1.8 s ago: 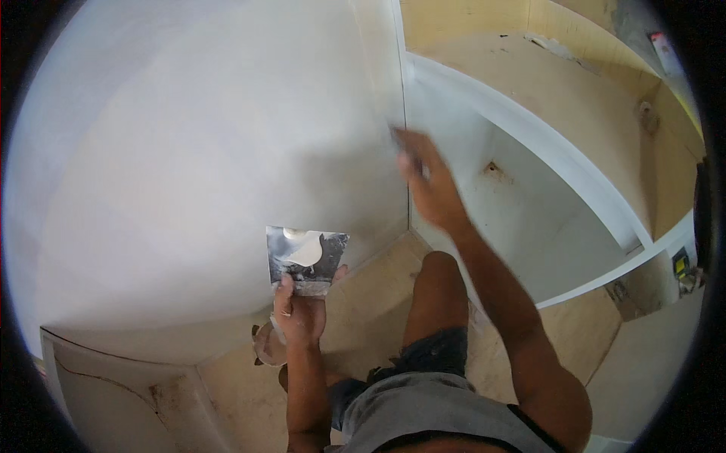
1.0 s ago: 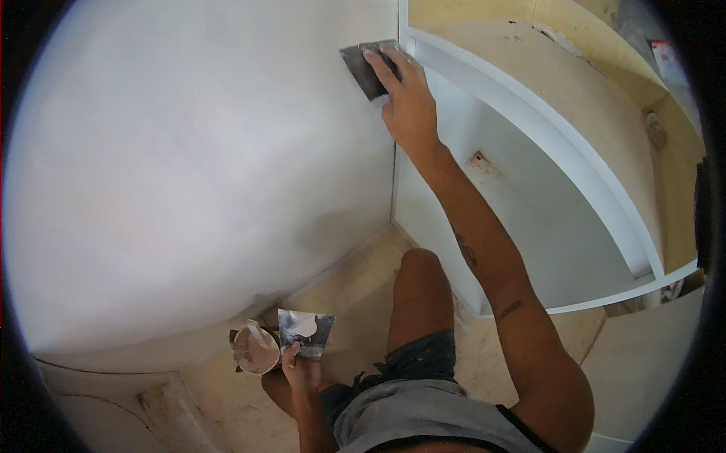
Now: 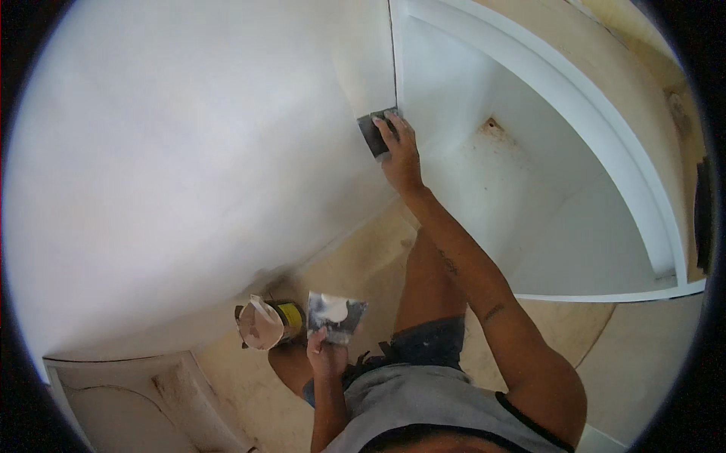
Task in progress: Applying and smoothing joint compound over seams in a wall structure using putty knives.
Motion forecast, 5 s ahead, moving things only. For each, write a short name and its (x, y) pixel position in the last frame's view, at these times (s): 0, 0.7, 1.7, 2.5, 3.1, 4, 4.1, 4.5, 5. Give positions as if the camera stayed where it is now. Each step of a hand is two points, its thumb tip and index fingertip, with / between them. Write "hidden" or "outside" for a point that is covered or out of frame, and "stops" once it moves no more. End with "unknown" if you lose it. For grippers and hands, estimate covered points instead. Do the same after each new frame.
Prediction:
dark metal putty knife: (379, 131) (195, 115) (370, 127) (390, 237) (406, 221) (399, 26) (406, 36) (417, 92) (404, 114)
shiny metal putty knife with compound: (334, 318) (236, 348) (334, 329) (333, 296) (303, 322) (324, 346) (325, 346) (334, 351) (329, 359)
left hand: (322, 329)/(325, 306) (187, 340)/(215, 315) (303, 329)/(316, 314) (282, 309)/(309, 278) (303, 334)/(313, 318) (325, 360)/(315, 336) (326, 359)/(318, 337) (335, 366)/(326, 343) (334, 373)/(322, 351)
right hand: (388, 151)/(377, 118) (227, 122)/(175, 101) (383, 139)/(358, 116) (379, 245)/(367, 222) (419, 259)/(401, 227) (419, 60)/(420, 8) (422, 70)/(425, 19) (425, 120)/(434, 73) (410, 140)/(416, 95)

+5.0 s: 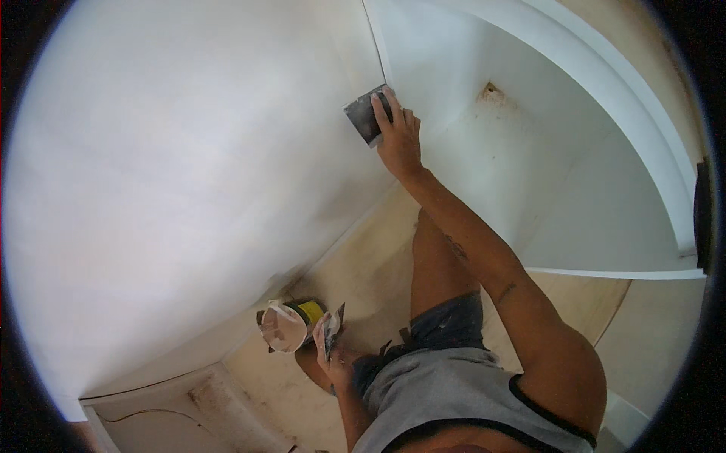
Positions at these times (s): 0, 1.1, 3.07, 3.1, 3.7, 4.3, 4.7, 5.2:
dark metal putty knife: (370, 114) (211, 28) (373, 140) (378, 151) (344, 144) (380, 119) (383, 155) (385, 316)
shiny metal putty knife with compound: (334, 330) (336, 293) (360, 298) (362, 301) (367, 335) (358, 337) (368, 335) (366, 343)
left hand: (337, 341)/(328, 323) (293, 297)/(311, 277) (323, 302)/(342, 286) (324, 299)/(342, 283) (326, 336)/(341, 313) (327, 338)/(338, 325) (336, 334)/(351, 320) (327, 343)/(341, 325)
right hand: (383, 134)/(374, 96) (264, 33)/(194, 12) (393, 152)/(368, 133) (400, 161)/(373, 142) (381, 153)/(330, 131) (394, 127)/(366, 110) (403, 164)/(375, 150) (398, 321)/(369, 314)

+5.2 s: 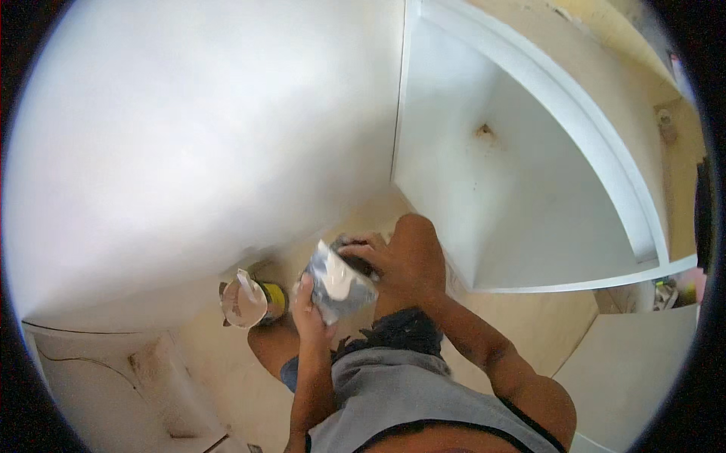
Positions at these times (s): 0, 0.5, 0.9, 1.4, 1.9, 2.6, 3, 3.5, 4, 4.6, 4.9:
dark metal putty knife: (356, 258) (347, 272) (344, 260) (322, 364) (256, 323) (186, 313) (155, 305) (137, 300) (137, 345) hidden hidden
shiny metal putty knife with compound: (338, 283) (276, 263) (309, 291) (266, 337) (259, 393) (214, 379) (164, 390) (114, 347) (131, 350) (295, 329) (291, 331)
left hand: (302, 277)/(316, 264) (254, 293)/(266, 262) (302, 318)/(283, 279) (231, 336)/(248, 319) (228, 395)/(234, 376) (190, 389)/(192, 366) (159, 410)/(153, 385) (135, 360)/(96, 345) (155, 359)/(122, 350) (296, 348)/(297, 344) (299, 345)/(299, 341)
right hand: (367, 269)/(344, 250) (348, 303)/(356, 272) (351, 261)/(350, 253) (315, 376)/(282, 361) (273, 344)/(235, 332) (212, 378)/(192, 363) (163, 304)/(154, 287) (136, 291)/(138, 291) (140, 341)/(129, 332) unknown

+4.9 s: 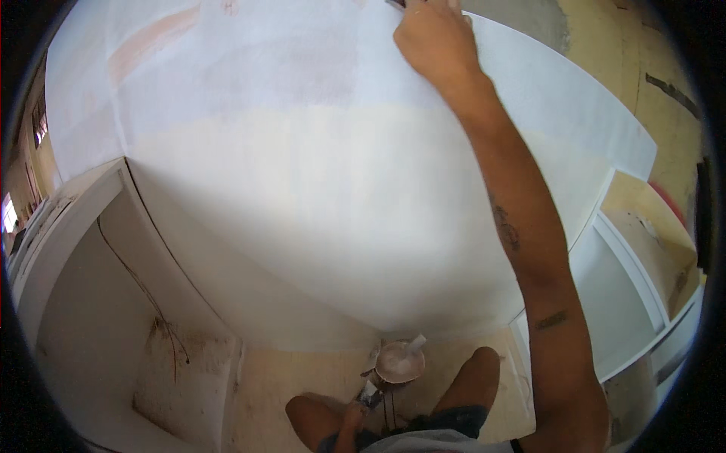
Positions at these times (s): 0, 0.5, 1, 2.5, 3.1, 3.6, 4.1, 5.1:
dark metal putty knife: (397, 3) (393, 8) (397, 6) (371, 78) (416, 63) (419, 37) (411, 58) (447, 39)
left hand: (370, 407)/(371, 405) (359, 407)/(362, 406) (358, 405)/(362, 405) (365, 410)/(369, 410) (363, 407)/(365, 407) (357, 411)/(358, 408) (359, 410)/(363, 411) (350, 404)/(354, 405)
right hand: (417, 18)/(417, 8) (412, 18)/(416, 5) (414, 18)/outside (381, 90)/(374, 64) (434, 86)/(427, 63) (448, 49)/(435, 23) (428, 71)/(420, 47) (468, 42)/(454, 16)

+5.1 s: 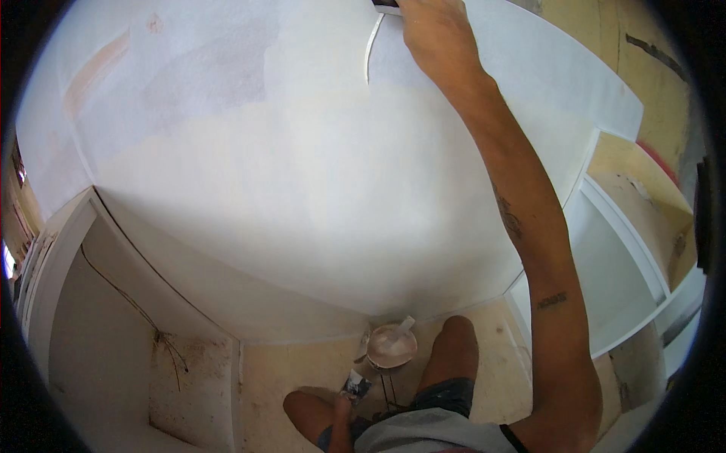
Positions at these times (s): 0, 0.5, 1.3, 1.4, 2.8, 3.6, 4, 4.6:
dark metal putty knife: (387, 5) (385, 8) (346, 8) (370, 32) (410, 31) (444, 20) (422, 36) (441, 66)
right hand: (413, 5)/outside (410, 11)/outside (375, 4)/outside (396, 39)/(379, 14) (437, 42)/(423, 15) (469, 24)/outside (446, 49)/(432, 23) (469, 85)/(448, 55)

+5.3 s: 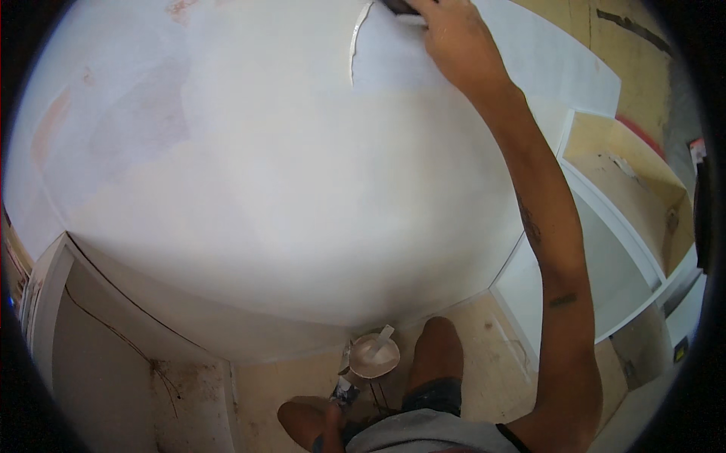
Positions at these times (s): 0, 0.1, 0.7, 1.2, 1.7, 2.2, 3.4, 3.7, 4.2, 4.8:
dark metal putty knife: (402, 8) (411, 2) (398, 13) (366, 105) (456, 8) (454, 5) (483, 26) (473, 12) (476, 18) (446, 111)
right hand: (429, 13)/outside (434, 3)/outside (430, 13)/outside (391, 111)/(360, 87) (481, 15)/outside (474, 11)/outside (493, 42)/(472, 8) (493, 20)/outside (495, 22)/outside (470, 121)/(444, 99)

